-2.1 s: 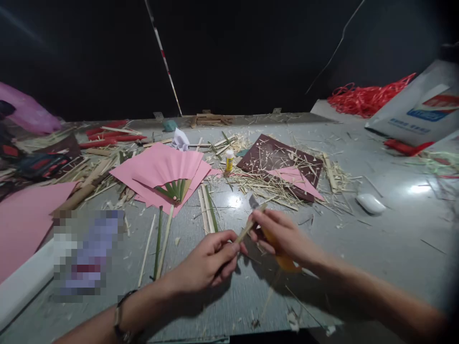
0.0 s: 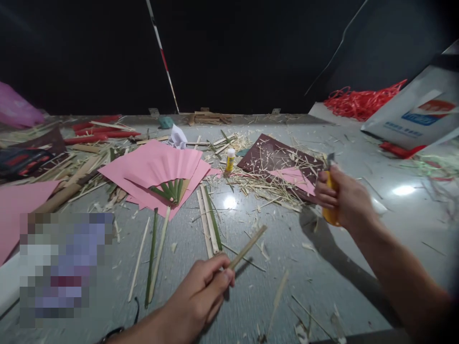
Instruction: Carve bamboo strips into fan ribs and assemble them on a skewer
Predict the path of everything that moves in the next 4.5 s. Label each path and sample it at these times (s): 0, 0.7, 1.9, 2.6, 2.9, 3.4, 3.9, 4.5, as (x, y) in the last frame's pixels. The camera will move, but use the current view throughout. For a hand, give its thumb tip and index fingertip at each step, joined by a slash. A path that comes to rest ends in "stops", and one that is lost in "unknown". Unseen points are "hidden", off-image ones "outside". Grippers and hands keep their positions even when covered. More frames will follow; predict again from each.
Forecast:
yellow utility knife: (331, 191) (261, 271) (262, 287) (261, 292) (260, 292) (312, 218) (262, 288) (277, 264)
tan bamboo strip: (234, 263) (234, 257) (233, 269) (230, 279) (229, 277) (229, 280) (226, 282) (226, 284)
left hand: (234, 264)/(230, 286) (237, 263)/(230, 280) (247, 277)/(236, 286) (256, 289)/(243, 290) (254, 284)/(239, 289) (244, 273)/(237, 302) (247, 287)/(239, 287) (252, 275)/(238, 293)
right hand: (319, 167)/(317, 189) (246, 266)/(264, 290) (247, 278)/(263, 301) (246, 282)/(262, 305) (247, 277)/(261, 303) (301, 191)/(298, 210) (248, 275)/(262, 301) (267, 231)/(272, 256)

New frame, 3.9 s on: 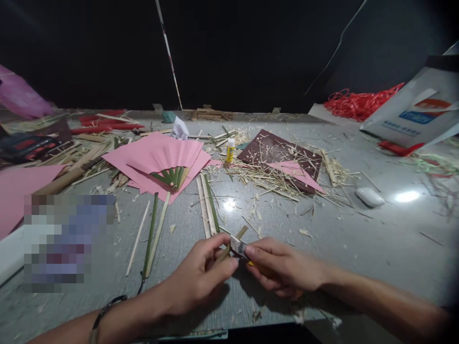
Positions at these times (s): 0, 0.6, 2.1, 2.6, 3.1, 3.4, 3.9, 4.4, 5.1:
yellow utility knife: (257, 262) (273, 240) (286, 214) (270, 251) (271, 243) (283, 231) (285, 234) (262, 274) (259, 271)
tan bamboo strip: (222, 257) (222, 259) (228, 211) (215, 221) (229, 232) (245, 238) (240, 223) (250, 238) (250, 234)
left hand: (242, 260)/(235, 262) (247, 249)/(234, 269) (214, 215)/(221, 225) (213, 211)/(215, 217) (230, 234)/(233, 252) (238, 247)/(243, 263) (232, 236)/(237, 247) (247, 265)/(236, 260) (248, 260)/(231, 265)
right hand: (243, 249)/(257, 276) (263, 209)/(268, 236) (269, 199)/(282, 210) (246, 255)/(256, 258) (250, 237)/(247, 241) (264, 213)/(271, 229) (275, 207)/(271, 229) (242, 258)/(249, 286) (244, 253)/(253, 282)

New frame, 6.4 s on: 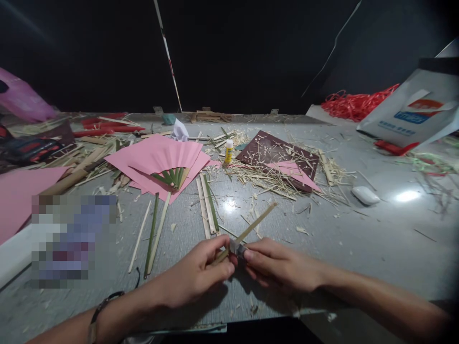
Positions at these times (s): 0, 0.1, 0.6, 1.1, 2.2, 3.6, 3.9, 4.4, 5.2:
yellow utility knife: (256, 263) (256, 265) (260, 256) (342, 182) (279, 214) (296, 209) (298, 210) (298, 209) (293, 216)
tan bamboo strip: (245, 234) (246, 236) (245, 229) (233, 223) (188, 211) (264, 238) (266, 240) (266, 237) (223, 226)
left hand: (240, 265)/(233, 265) (242, 264)/(233, 267) (239, 243)/(230, 259) (228, 234)/(223, 253) (198, 214)/(191, 205) (246, 260)/(253, 258) (247, 264)/(252, 259) (243, 257)/(247, 265) (209, 257)/(203, 259)
right hand: (241, 256)/(255, 281) (242, 256)/(254, 282) (248, 244)/(261, 271) (346, 153)/(337, 179) (266, 201)/(271, 219) (275, 199)/(279, 208) (278, 199)/(283, 208) (277, 199)/(283, 208) (276, 200)/(272, 207)

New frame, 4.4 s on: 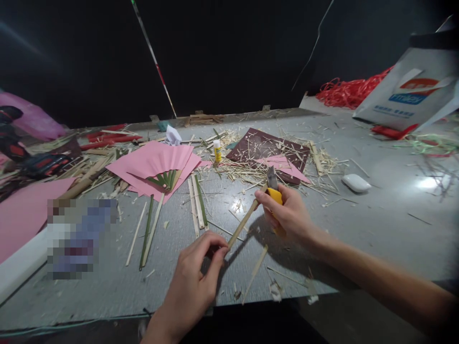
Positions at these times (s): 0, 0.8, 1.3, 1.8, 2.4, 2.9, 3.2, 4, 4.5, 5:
yellow utility knife: (275, 200) (271, 207) (267, 210) (263, 210) (262, 212) (263, 217) (264, 219) (254, 244) (252, 233) (362, 166)
tan bamboo strip: (241, 226) (202, 219) (177, 225) (153, 231) stops
pale bamboo strip: (197, 202) (197, 202) (197, 202) (197, 202) (185, 194) (197, 190) (205, 188) (237, 210) (235, 208) (219, 208)
pale bamboo strip: (193, 205) (193, 205) (193, 205) (193, 205) (181, 201) (183, 205) stops
left hand: (223, 246)/(227, 254) (190, 247)/(187, 250) unknown
right hand: (255, 191)/(262, 201) (253, 192)/(253, 200) (250, 197)/(250, 205) (247, 201)/(249, 211) (246, 202)/(248, 212) (248, 200)/(248, 216) (249, 199)/(252, 219) (234, 227)/(243, 249) (235, 225)/(246, 249) (362, 128)/(346, 161)

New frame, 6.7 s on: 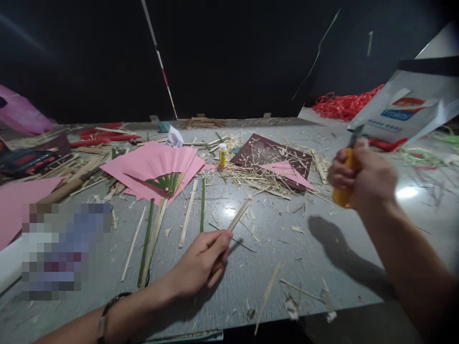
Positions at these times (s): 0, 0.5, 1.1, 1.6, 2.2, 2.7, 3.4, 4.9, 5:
yellow utility knife: (348, 169) (262, 245) (258, 246) (357, 166) (256, 250) (322, 174) (261, 228) (255, 243) (262, 237)
pale bamboo strip: (229, 230) (232, 237) (228, 238) (226, 239) (225, 255) (224, 264) (219, 259) (211, 251) (212, 245)
left hand: (235, 232)/(225, 260) (235, 241)/(232, 253) (244, 236)/(241, 259) (238, 236)/(225, 265) (235, 244)/(226, 266) (237, 245)/(223, 274) (229, 242)/(231, 255) (224, 230)/(225, 242) (222, 226)/(223, 240)
right hand: (354, 130)/(339, 159) (249, 230)/(259, 257) (240, 238)/(258, 264) (330, 142)/(327, 172) (239, 239)/(260, 266) (309, 156)/(310, 185) (246, 214)/(250, 231) (229, 218)/(232, 253) (234, 214)/(241, 241)

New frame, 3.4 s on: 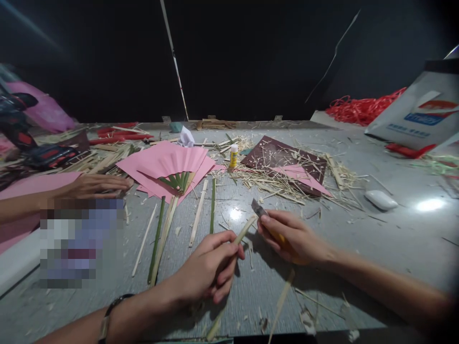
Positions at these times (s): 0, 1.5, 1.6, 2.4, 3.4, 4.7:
yellow utility knife: (275, 232) (275, 246) (278, 242) (271, 255) (267, 259) (268, 240)
pale bamboo strip: (230, 262) (221, 253) (222, 247) (223, 240) (226, 255) (234, 239)
left hand: (241, 244)/(242, 259) (235, 231)/(236, 245) (233, 228)/(234, 242) (238, 231)/(236, 247) (252, 247)/(249, 268) (251, 230)/(244, 256)
right hand: (258, 217)/(262, 235) (248, 219)/(248, 255) (248, 215)/(255, 244) (247, 231)/(251, 263) (249, 239)/(255, 274) (253, 224)/(266, 254)

